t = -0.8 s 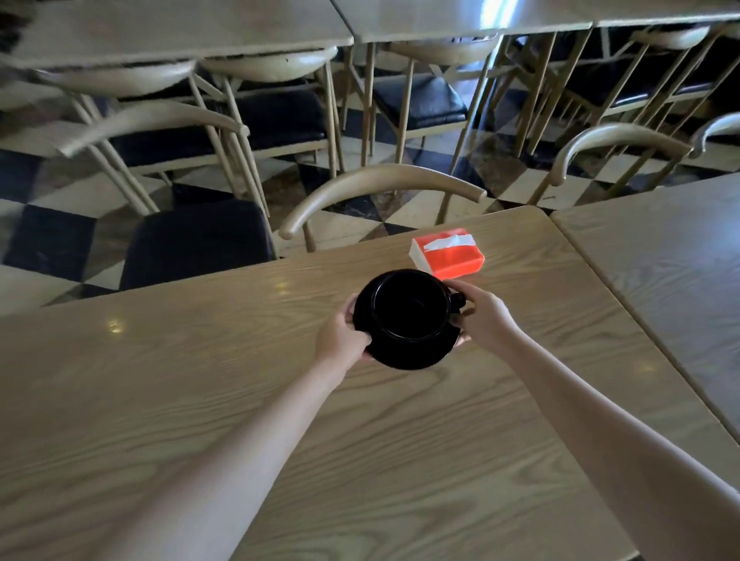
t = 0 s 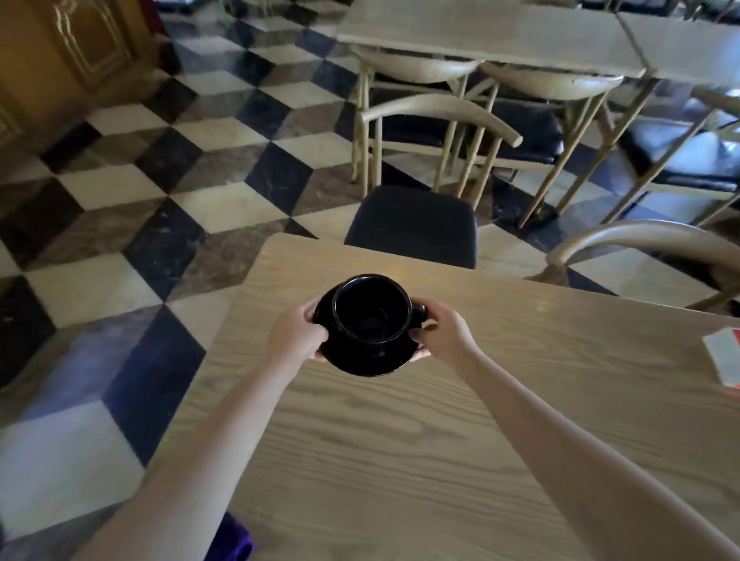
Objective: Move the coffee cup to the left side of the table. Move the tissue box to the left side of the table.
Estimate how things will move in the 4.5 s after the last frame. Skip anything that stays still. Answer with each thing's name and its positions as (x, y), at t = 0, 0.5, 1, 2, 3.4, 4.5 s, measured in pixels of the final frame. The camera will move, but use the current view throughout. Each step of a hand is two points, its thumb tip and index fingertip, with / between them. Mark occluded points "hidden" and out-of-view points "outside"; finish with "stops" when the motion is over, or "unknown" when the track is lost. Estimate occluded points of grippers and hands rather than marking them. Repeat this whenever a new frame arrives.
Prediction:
black coffee cup and saucer: (370, 322) (298, 307) stops
red and white tissue box: (728, 357) (728, 357) (728, 357) (728, 357) (738, 353) (423, 321)
left hand: (319, 340)/(328, 291) (258, 319)/(263, 279) (264, 312)/(266, 278) (485, 296)/(485, 268) outside (395, 323)/(395, 300)
right hand: (419, 338)/(401, 305) (343, 320)/(330, 295) (342, 317)/(332, 291) (592, 348)/(572, 321) outside (434, 332)/(449, 324)

